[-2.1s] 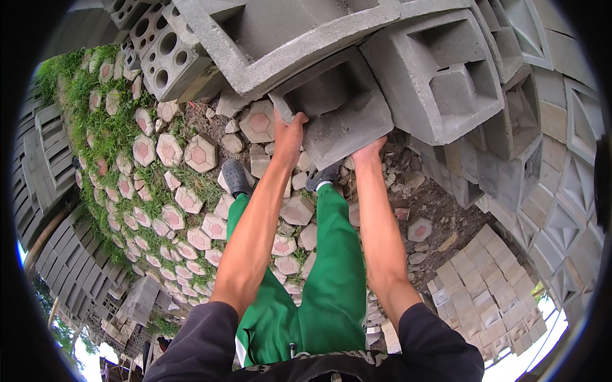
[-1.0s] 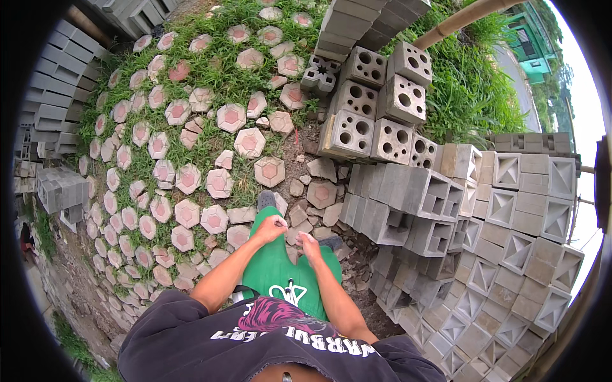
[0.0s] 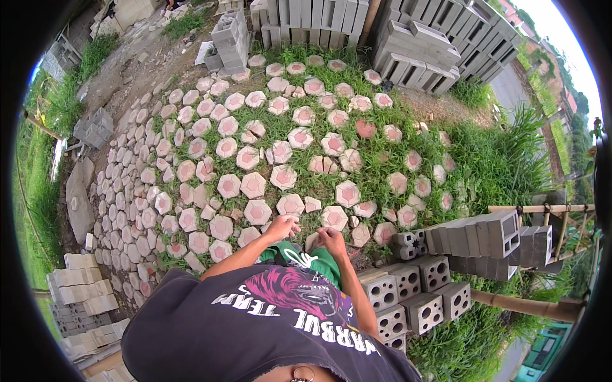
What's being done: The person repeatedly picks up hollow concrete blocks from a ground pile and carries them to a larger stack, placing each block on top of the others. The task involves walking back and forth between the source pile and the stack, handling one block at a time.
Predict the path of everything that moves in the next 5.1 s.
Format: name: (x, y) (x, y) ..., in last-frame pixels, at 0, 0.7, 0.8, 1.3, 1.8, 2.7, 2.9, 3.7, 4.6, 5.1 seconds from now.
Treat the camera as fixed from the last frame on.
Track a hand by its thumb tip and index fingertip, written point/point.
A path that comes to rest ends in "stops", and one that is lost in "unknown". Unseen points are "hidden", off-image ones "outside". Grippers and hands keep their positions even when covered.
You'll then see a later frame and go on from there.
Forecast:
left hand: (293, 219)/(298, 222) (285, 194)/(288, 215) (287, 181)/(290, 200) (250, 133)/(256, 141) (233, 123)/(238, 126) (209, 85)/(211, 88) (197, 79)/(197, 82) (169, 88)/(169, 94) (160, 68)/(160, 72) (149, 66)/(148, 70)
right hand: (320, 229)/(318, 233) (313, 186)/(314, 192) (312, 178)/(313, 180) (280, 130)/(284, 132) (244, 112)/(249, 110) (217, 73)/(220, 72) (207, 69)/(209, 69) (173, 82)/(177, 81) (162, 63)/(166, 62) (152, 61)/(155, 61)

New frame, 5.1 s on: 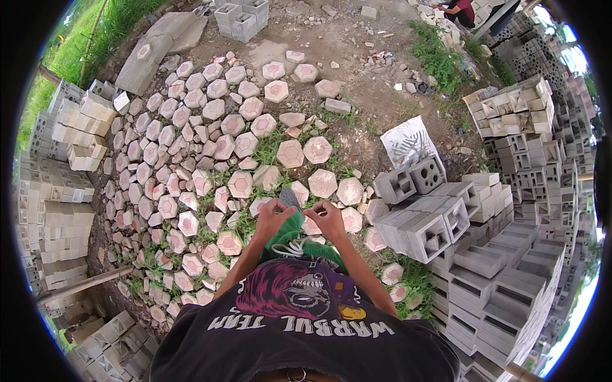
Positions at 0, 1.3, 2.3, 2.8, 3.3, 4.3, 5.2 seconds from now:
left hand: (293, 209)/(285, 213) (259, 70)/(260, 74) (250, 26)/(255, 28) (236, 17)/(240, 20) (239, 2)/(242, 5) outside outside
right hand: (306, 212)/(314, 212) (275, 56)/(283, 61) (265, 16)/(270, 21) (254, 5)/(252, 8) outside outside outside

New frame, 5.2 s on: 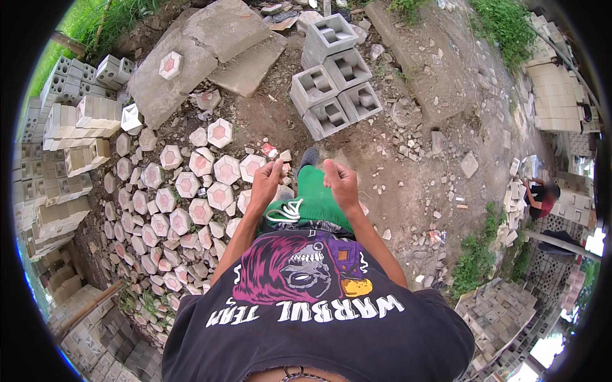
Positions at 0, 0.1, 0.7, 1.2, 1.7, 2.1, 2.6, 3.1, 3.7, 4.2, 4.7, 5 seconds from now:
gray square hollow concrete block: (313, 89) (313, 89) (313, 89) (313, 89) (312, 91) (311, 94) (309, 93) (298, 91) (295, 97) (292, 95) (271, 87) (299, 83)
left hand: (281, 161)/(282, 177) (278, 143)/(285, 155) (298, 101)/(292, 102) (278, 53)/(274, 63) (306, 79)/(301, 76) (311, 81)/(312, 77) (305, 81)/(305, 78) (291, 83)/(286, 84) (291, 73)/(294, 83) (288, 71)/(289, 80) (291, 48)/(289, 67) (335, 54)/(326, 67)
right hand: (328, 163)/(329, 181) (327, 142)/(329, 160) (355, 97)/(347, 102) (333, 84)/(322, 94) (321, 97)/(325, 110) (325, 99)/(329, 106) (322, 99)/(331, 103) (313, 92)/(321, 90) (321, 100)/(312, 107) (318, 96)/(308, 104) (305, 107)/(293, 109) (332, 114)/(324, 103)

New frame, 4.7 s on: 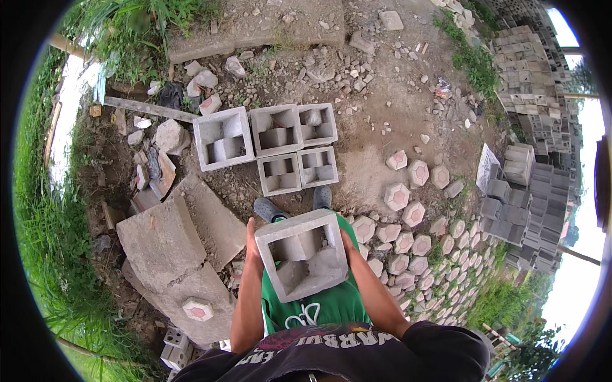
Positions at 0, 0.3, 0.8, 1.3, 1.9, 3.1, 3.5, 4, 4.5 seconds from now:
gray square hollow concrete block: (301, 254) (333, 243) (407, 219) (451, 220) (473, 237) (492, 240) (485, 260) (478, 289) (475, 299)
left hand: (251, 219)/(275, 223) (304, 186)/(313, 197) (408, 159)/(409, 175) (473, 180)/(469, 194) (487, 214)/(482, 221) (503, 235)/(497, 242) (495, 254)/(490, 260) (483, 280)/(477, 284) (480, 296)/(476, 298)
right hand: (333, 220)/(323, 226) (377, 213)/(351, 209) (446, 209)/(422, 194) (471, 231)/(456, 216) (479, 257)/(473, 242) (481, 260)/(482, 252) (476, 280)/(476, 269) (470, 306)/(472, 300) (464, 314)/(466, 308)

